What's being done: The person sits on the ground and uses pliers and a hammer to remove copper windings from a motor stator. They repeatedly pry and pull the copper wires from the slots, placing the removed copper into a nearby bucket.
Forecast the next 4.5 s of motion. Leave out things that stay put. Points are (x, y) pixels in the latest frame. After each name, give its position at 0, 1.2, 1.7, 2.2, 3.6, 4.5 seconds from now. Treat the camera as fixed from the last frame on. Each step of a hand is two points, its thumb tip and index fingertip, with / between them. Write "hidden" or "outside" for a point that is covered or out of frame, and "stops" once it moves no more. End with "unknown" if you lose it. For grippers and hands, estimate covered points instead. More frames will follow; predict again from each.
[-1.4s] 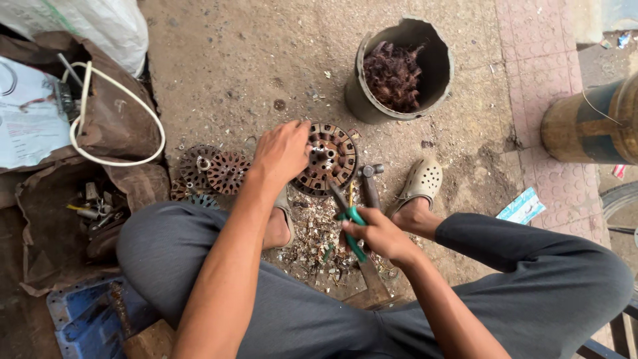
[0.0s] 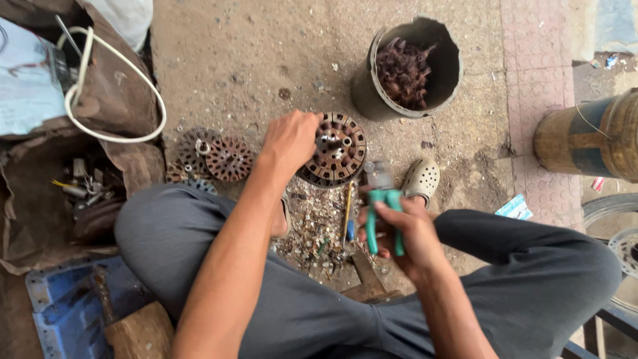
green-handled pliers: (382, 201) (353, 223) (366, 191) (363, 178) (379, 187) (375, 186)
left hand: (300, 132)/(310, 125) (300, 132)/(311, 114) (299, 127)/(310, 115) (303, 129)/(309, 120) (321, 189)/(312, 106) (323, 190)/(311, 113)
right hand: (379, 207)/(363, 195) (354, 235)/(351, 238) (368, 198)/(374, 209) (372, 178)/(385, 193) (388, 199)/(384, 184) (387, 202)/(365, 177)

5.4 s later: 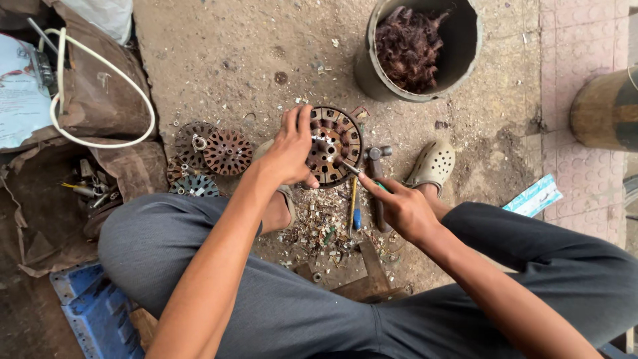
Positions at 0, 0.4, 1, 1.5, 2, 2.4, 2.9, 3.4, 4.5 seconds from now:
green-handled pliers: (369, 182) (363, 180) (367, 184) (369, 173) (362, 176) (368, 174) (379, 218) (473, 77) (360, 209)
small clump of copper wire: hidden hidden hidden hidden (332, 154) (332, 160) (385, 170) (476, 36) hidden
left hand: (317, 187)/(304, 105) (316, 186)/(303, 103) (316, 181)/(307, 99) (317, 181)/(307, 97) (297, 112)/(285, 107) (294, 116)/(285, 110) (305, 113)/(294, 104) (311, 119)/(302, 108) (316, 112)/(310, 101)
right hand: (388, 197)/(360, 176) (381, 203)/(357, 173) (357, 199)/(360, 200) (373, 187)/(389, 159) (382, 192)/(380, 169) (380, 186)/(375, 173) (378, 225)/(362, 223) (463, 120)/(485, 73) (362, 227)/(356, 209)

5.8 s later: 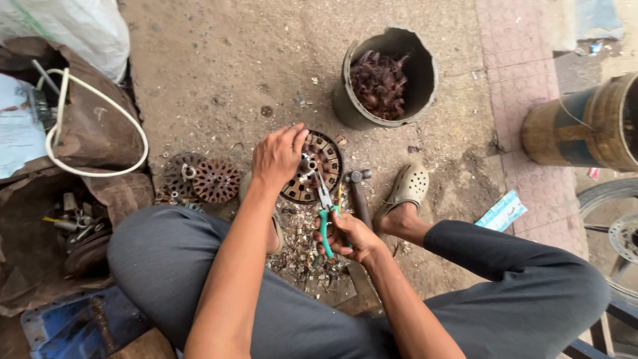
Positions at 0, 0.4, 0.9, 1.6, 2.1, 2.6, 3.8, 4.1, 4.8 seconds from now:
green-handled pliers: (326, 209) (325, 207) (339, 202) (339, 211) (416, 174) (387, 190) (421, 128) (364, 217) (345, 215)
small clump of copper wire: (316, 177) (316, 177) (322, 172) (333, 174) (421, 143) hidden hidden hidden hidden
left hand: (305, 131)/(301, 126) (303, 130)/(299, 126) (296, 125)/(283, 129) (302, 125)/(288, 127) (304, 120)/(289, 122) (302, 119)/(286, 121) (303, 119)/(292, 128) (311, 124)/(292, 127) (300, 131)/(288, 145)
right hand: (335, 209)/(322, 223) (318, 236)/(341, 197) (344, 227)/(352, 213) (345, 242)/(328, 221) (410, 199)/(401, 188) (398, 192)/(405, 175) (420, 139)/(414, 139) (370, 227)/(357, 220) (344, 241)/(347, 195)

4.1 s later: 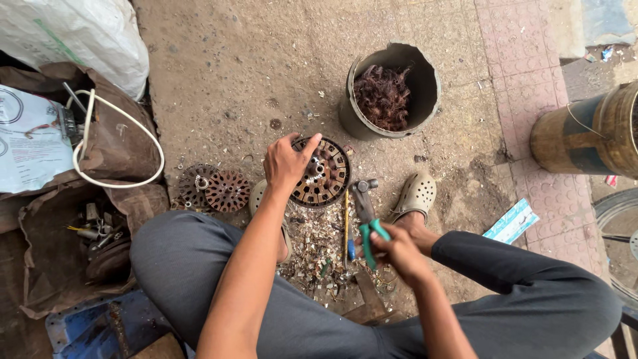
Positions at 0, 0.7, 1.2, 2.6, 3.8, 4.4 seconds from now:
green-handled pliers: (369, 224) (349, 222) (347, 207) (350, 229) (360, 224) (357, 226)
left hand: (316, 136)/(298, 138) (306, 142)/(295, 156) (306, 143)/(293, 153) (309, 148)/(297, 158) (311, 144)/(303, 156) (322, 136)/(306, 137)
right hand: (375, 235)/(362, 228) (349, 248)/(351, 203) (345, 234)/(340, 195) (362, 253)/(337, 232) (370, 245)/(359, 222) (364, 249)/(366, 216)

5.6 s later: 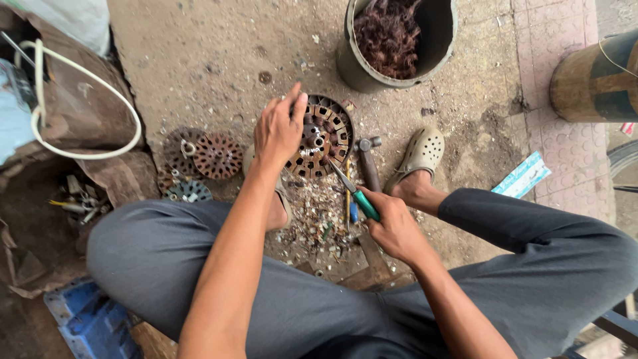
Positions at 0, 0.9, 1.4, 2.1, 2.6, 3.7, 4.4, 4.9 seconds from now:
green-handled pliers: (357, 195) (358, 182) (355, 181) (354, 192) (355, 207) hidden hidden hidden
round slotted motor stator with copper windings: (314, 137) (313, 134) (312, 133) (312, 137) (303, 130) (331, 162) (389, 151) (366, 157)
left hand: (299, 99)/(294, 91) (298, 97)/(295, 94) (300, 95)/(297, 93) (301, 97)/(299, 94) (287, 86)/(281, 97) (335, 105)/(329, 130) (398, 88)/(390, 113) (362, 86)/(358, 104)
right hand: (375, 218)/(360, 187) (385, 206)/(371, 189) (377, 201)/(377, 194) (370, 209)/(357, 196) (398, 194)/(385, 177) (477, 200)/(466, 165) (490, 196)/(482, 156) (531, 185)/(526, 143)

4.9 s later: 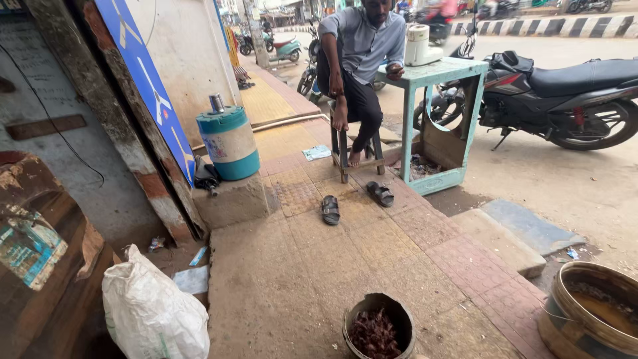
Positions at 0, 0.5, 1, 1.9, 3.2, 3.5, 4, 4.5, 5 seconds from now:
left hand: (335, 337)/(339, 351) outside outside outside (322, 357)/outside (323, 358)/outside outside outside outside
right hand: outside/(421, 337) outside/(442, 354) outside outside outside outside outside outside outside

